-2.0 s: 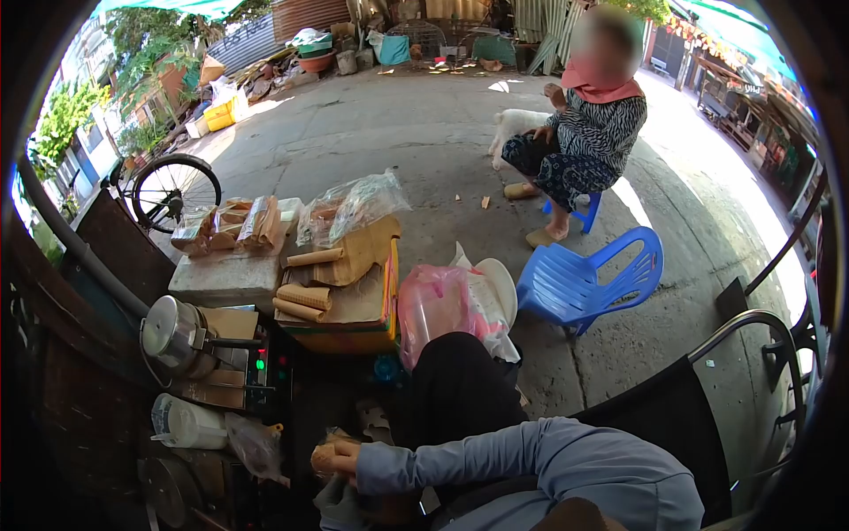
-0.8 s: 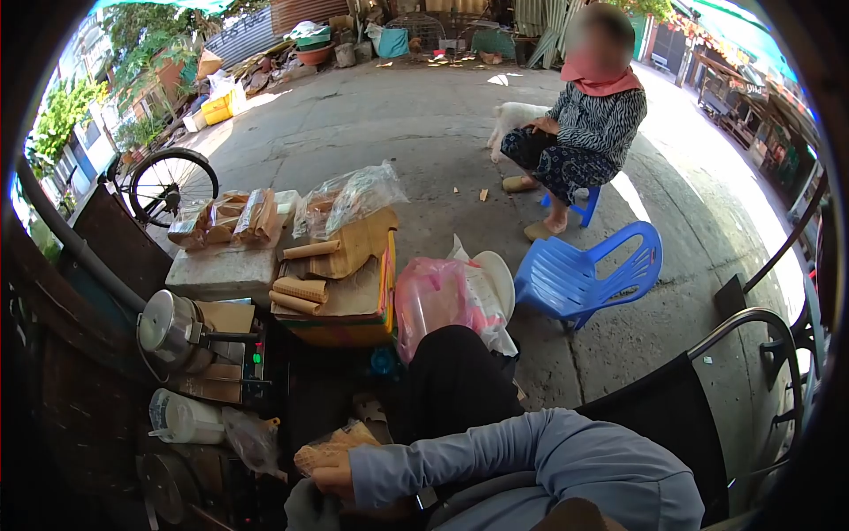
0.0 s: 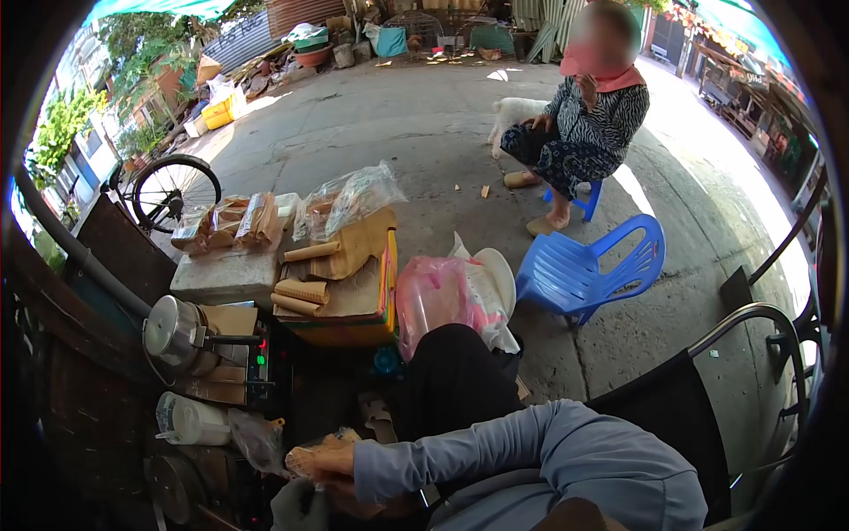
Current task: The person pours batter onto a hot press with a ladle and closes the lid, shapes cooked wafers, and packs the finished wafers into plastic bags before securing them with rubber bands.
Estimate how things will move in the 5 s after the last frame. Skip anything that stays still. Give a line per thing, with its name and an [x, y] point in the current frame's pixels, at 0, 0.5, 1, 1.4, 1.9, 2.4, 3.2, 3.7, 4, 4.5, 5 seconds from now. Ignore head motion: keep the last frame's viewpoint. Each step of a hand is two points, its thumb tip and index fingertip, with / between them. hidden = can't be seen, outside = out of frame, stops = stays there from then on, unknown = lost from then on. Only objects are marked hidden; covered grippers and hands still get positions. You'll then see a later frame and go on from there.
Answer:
clear plastic bag of wafers: [334, 467] [329, 465] [325, 461] [334, 468] [339, 477] [334, 475] [335, 441] [344, 451] [336, 467] [338, 469] [326, 458]
left hand: [319, 493]/[318, 484] [318, 489]/[312, 477] [324, 484]/[314, 473] [327, 487]/[316, 473] [315, 483]/[313, 473] [304, 481]/[309, 474] [297, 481]/[299, 484] [313, 473]/[306, 460] [323, 477]/[316, 461] [332, 482]/[324, 458] [331, 487]/[318, 461]
right hand: [328, 481]/[315, 476] [330, 477]/[298, 459] [335, 479]/[314, 464] [331, 470]/[305, 463] [328, 476]/[316, 471] [317, 471]/[309, 467] [314, 477]/[310, 470] [325, 460]/[321, 455] [331, 464]/[324, 457] [328, 456]/[320, 450] [330, 451]/[323, 444]

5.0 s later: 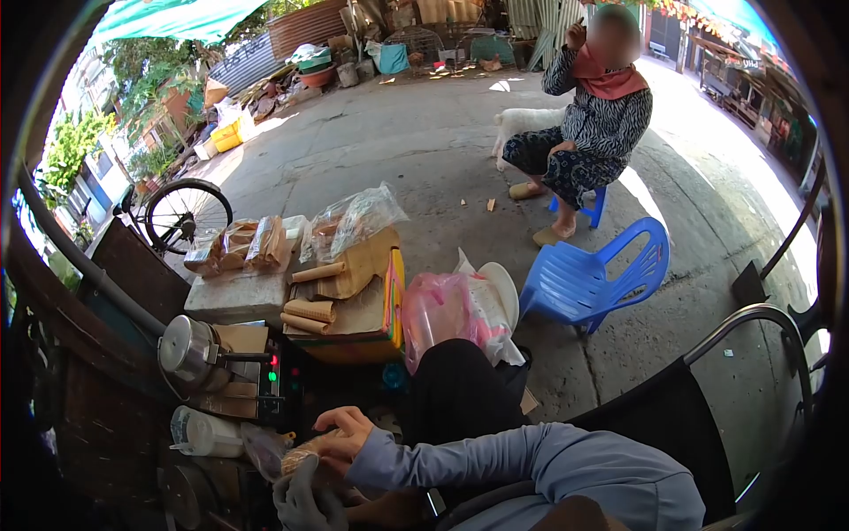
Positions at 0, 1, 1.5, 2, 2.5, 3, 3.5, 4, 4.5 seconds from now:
clear plastic bag of wafers: [322, 465] [345, 485] [332, 489] [305, 470] [288, 413] [282, 422] [300, 464] [316, 479] [343, 437]
left hand: [324, 490]/[312, 466] [333, 478]/[324, 479] [292, 487]/[298, 485] [203, 440]/[214, 419] [260, 447]/[242, 415] [267, 482]/[244, 444] [271, 530]/[236, 486] [266, 513]/[244, 485] [278, 516]/[276, 479]
right hand: [329, 459]/[322, 452] [347, 477]/[331, 473] [336, 491]/[305, 448] [343, 476]/[323, 447] [325, 418]/[322, 406] [331, 439]/[317, 421] [357, 470]/[324, 449] [371, 477]/[340, 466] [399, 440]/[355, 465]

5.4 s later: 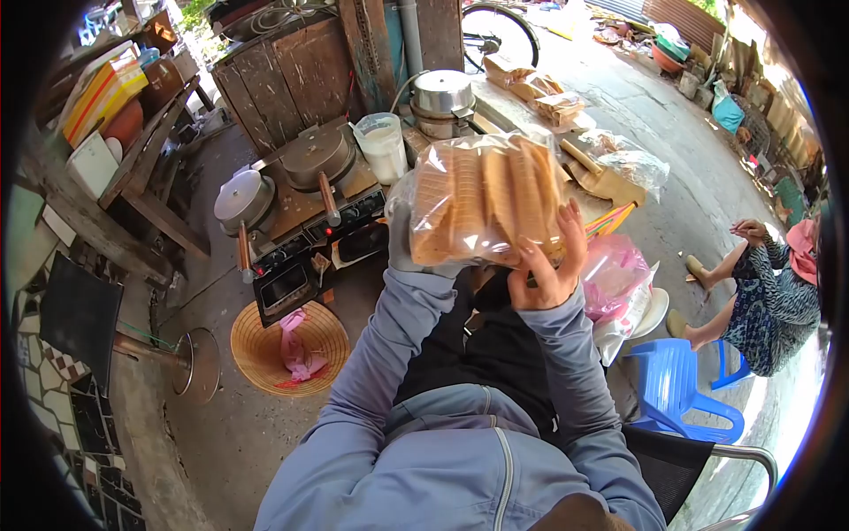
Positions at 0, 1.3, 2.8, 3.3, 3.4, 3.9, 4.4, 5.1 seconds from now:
clear plastic bag of wafers: [483, 202] [593, 185] [538, 87] stops
shiny silver press lid with black handle: [442, 93] [442, 93] [442, 93] [442, 93] [442, 93] [442, 93] [442, 93] [438, 73]
left hand: [395, 205]/[443, 178] [508, 188]/[515, 198] [520, 209]/[527, 208] [511, 239]/[513, 233] [508, 236]/[508, 227] [463, 240]/[465, 221] [444, 138]/[442, 123] [466, 20]/[458, 18]
right hand: [531, 260]/[529, 232] [610, 172]/[598, 168] [530, 64]/[527, 65] [639, 76]/[609, 85] [695, 125]/[653, 132] unknown

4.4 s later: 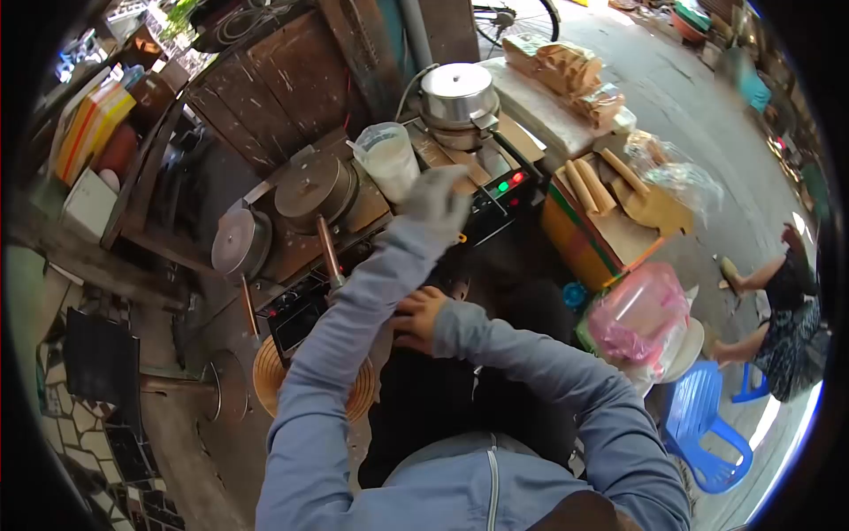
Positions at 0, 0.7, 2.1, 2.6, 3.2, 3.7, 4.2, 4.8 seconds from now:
shiny silver press lid with black handle: [458, 93] [449, 68] [458, 94] stops
tarnished press lid with wooden handle: [314, 189] hidden [284, 139] [313, 189] stops
gray press lid with wooden handle: [239, 242] [239, 242] [239, 242] [239, 242] [234, 246] [205, 209] [240, 241] [276, 245]
left hand: [465, 194]/[461, 170] [480, 3]/outside [191, 102]/[219, 94] [349, 250]/[350, 245] [260, 332]/[245, 330] [146, 201]/[140, 216] [261, 333]/[249, 331] [470, 259]/[476, 262]
right hand: [400, 339]/[391, 323] [388, 290]/[397, 292] [385, 299]/[389, 299] [381, 299]/[382, 301] [380, 300]/[379, 304] [367, 301]/[370, 305] [383, 293]/[388, 298] [517, 285]/[525, 265]

